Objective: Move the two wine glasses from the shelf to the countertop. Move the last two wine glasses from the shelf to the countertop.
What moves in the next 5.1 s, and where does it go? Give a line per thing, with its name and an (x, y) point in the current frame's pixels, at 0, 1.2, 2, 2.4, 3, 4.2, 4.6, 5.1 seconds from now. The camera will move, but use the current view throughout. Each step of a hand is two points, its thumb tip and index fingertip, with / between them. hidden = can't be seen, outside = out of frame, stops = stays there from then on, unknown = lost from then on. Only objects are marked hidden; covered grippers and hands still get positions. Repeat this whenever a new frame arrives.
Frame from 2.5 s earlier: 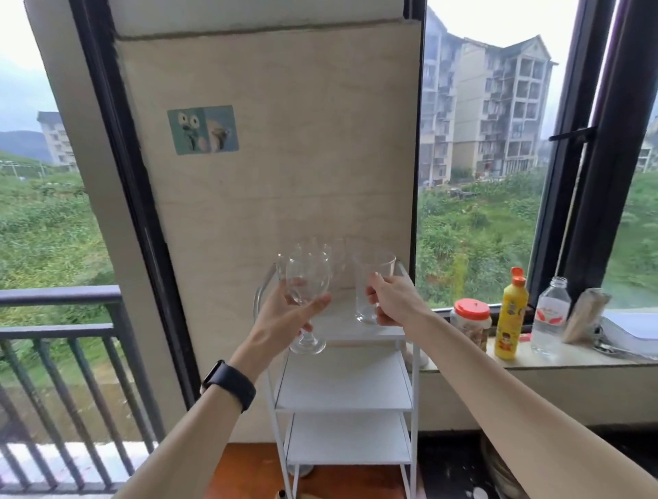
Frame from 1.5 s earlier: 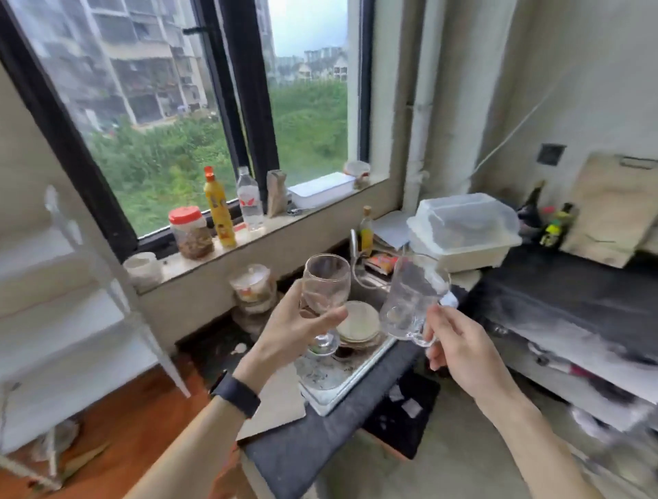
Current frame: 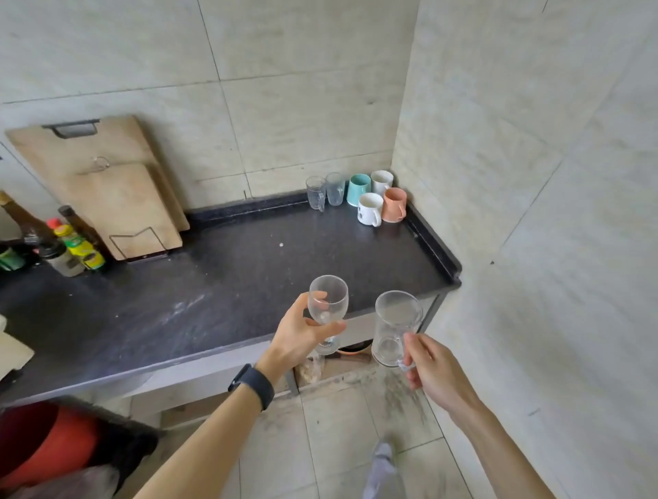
larger clear wine glass: (328, 309) (323, 205) (325, 197) (326, 202) stops
plain clear glass mug: (395, 328) (348, 217) (346, 204) stops
left hand: (345, 323)/(328, 298) (334, 208)/(318, 197) (337, 200)/(321, 189) (331, 215)/(313, 210) (306, 183)/(298, 180) unknown
right hand: (407, 333)/(409, 363) (352, 214)/(346, 223) (348, 205)/(342, 211) (349, 204)/(350, 205) (349, 163)/(344, 158) unknown

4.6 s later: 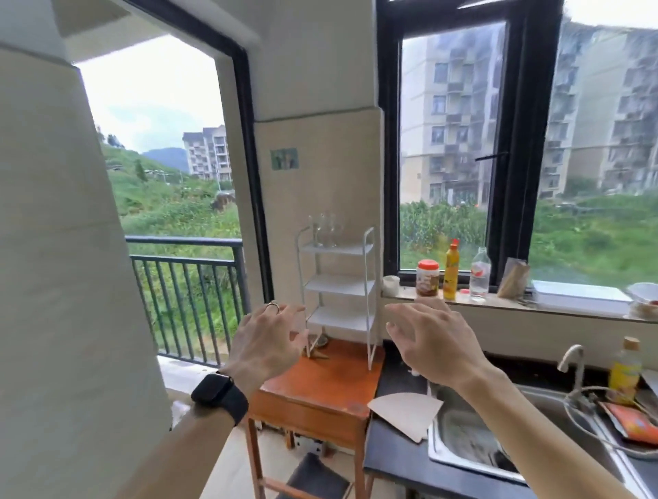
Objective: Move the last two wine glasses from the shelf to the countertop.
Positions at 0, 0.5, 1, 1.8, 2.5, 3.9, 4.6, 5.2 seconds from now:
small clear wine glass: (317, 230) (317, 230) (317, 230) (318, 232) (422, 279) hidden hidden hidden
small clear wine glass: (332, 230) (332, 230) (332, 230) (335, 232) (450, 301) hidden hidden hidden
left hand: (308, 327)/(304, 302) (289, 251)/(288, 240) (307, 233)/(303, 228) (320, 231)/(318, 229) (418, 286)/(424, 277) unknown
right hand: (391, 322)/(386, 302) (334, 248)/(335, 240) (321, 228)/(326, 223) (321, 228)/(327, 228) (423, 289)/(445, 288) unknown

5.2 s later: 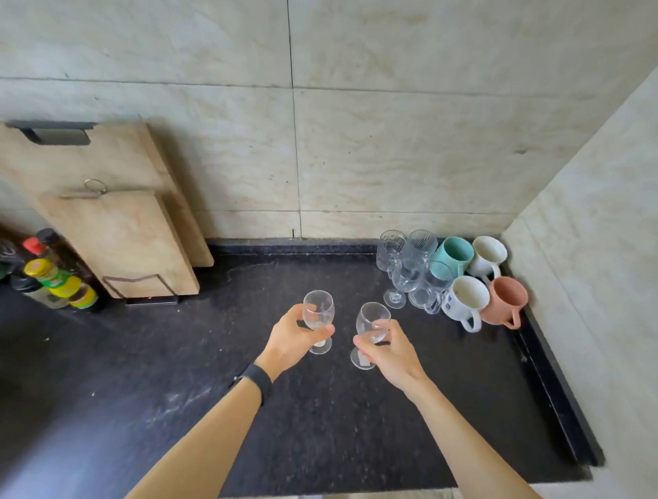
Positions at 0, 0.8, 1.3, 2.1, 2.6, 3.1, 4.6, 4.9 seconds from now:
small clear wine glass: (319, 318) (328, 251) (339, 244) (340, 239) (339, 240) (338, 242) hidden hidden
small clear wine glass: (370, 331) (360, 248) (361, 245) (362, 242) (360, 241) (360, 242) hidden hidden
left hand: (332, 328)/(319, 312) (341, 259)/(322, 245) (347, 257)/(332, 239) (347, 247)/(335, 229) (342, 249)/(335, 227) (333, 264)/(321, 249) unknown
right hand: (355, 338)/(370, 329) (350, 261)/(363, 245) (352, 262)/(365, 246) (346, 249)/(354, 248) (352, 259)/(363, 247) (351, 268)/(356, 268) unknown

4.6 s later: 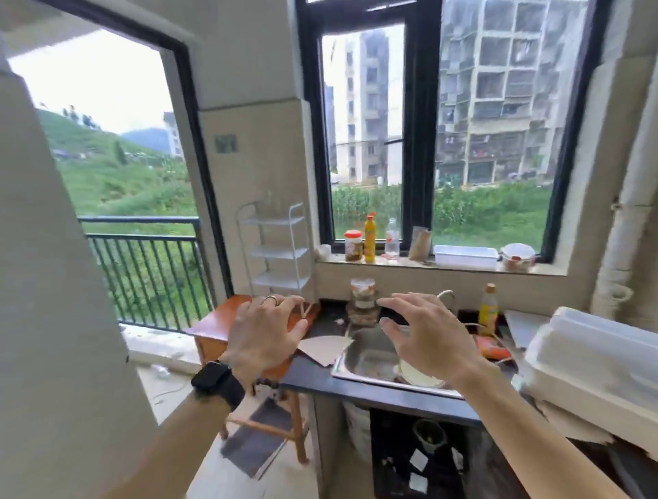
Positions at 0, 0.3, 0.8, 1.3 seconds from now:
left hand: (308, 318)/(302, 297) (195, 278)/(192, 260) (206, 235)/(207, 224) (217, 208)/(218, 203)
right hand: (383, 319)/(378, 298) (259, 277)/(260, 263) (242, 231)/(245, 222) (246, 210)/(249, 205)

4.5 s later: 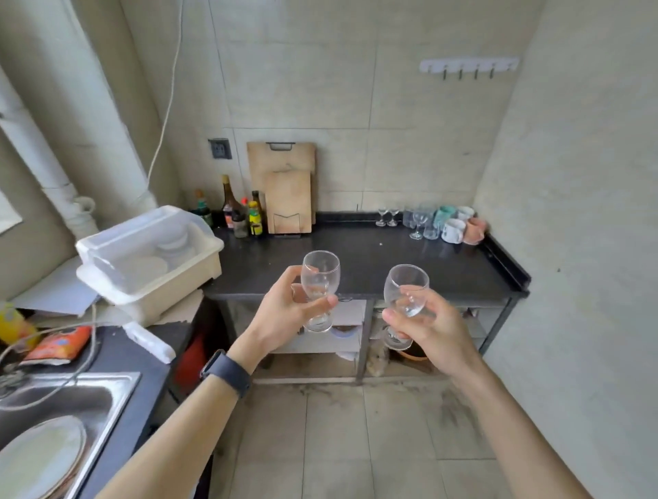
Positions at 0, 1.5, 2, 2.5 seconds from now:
small clear wine glass: (320, 286) (394, 220) (383, 214) (386, 213)
small clear wine glass: (404, 301) (416, 222) (401, 219) (398, 216)
left hand: (337, 298)/(319, 273) (403, 220)/(392, 220) (390, 218)/(382, 213) (391, 217)/(386, 210)
right hand: (384, 312)/(397, 291) (409, 223)/(415, 219) (395, 221)/(402, 218) (393, 218)/(399, 214)

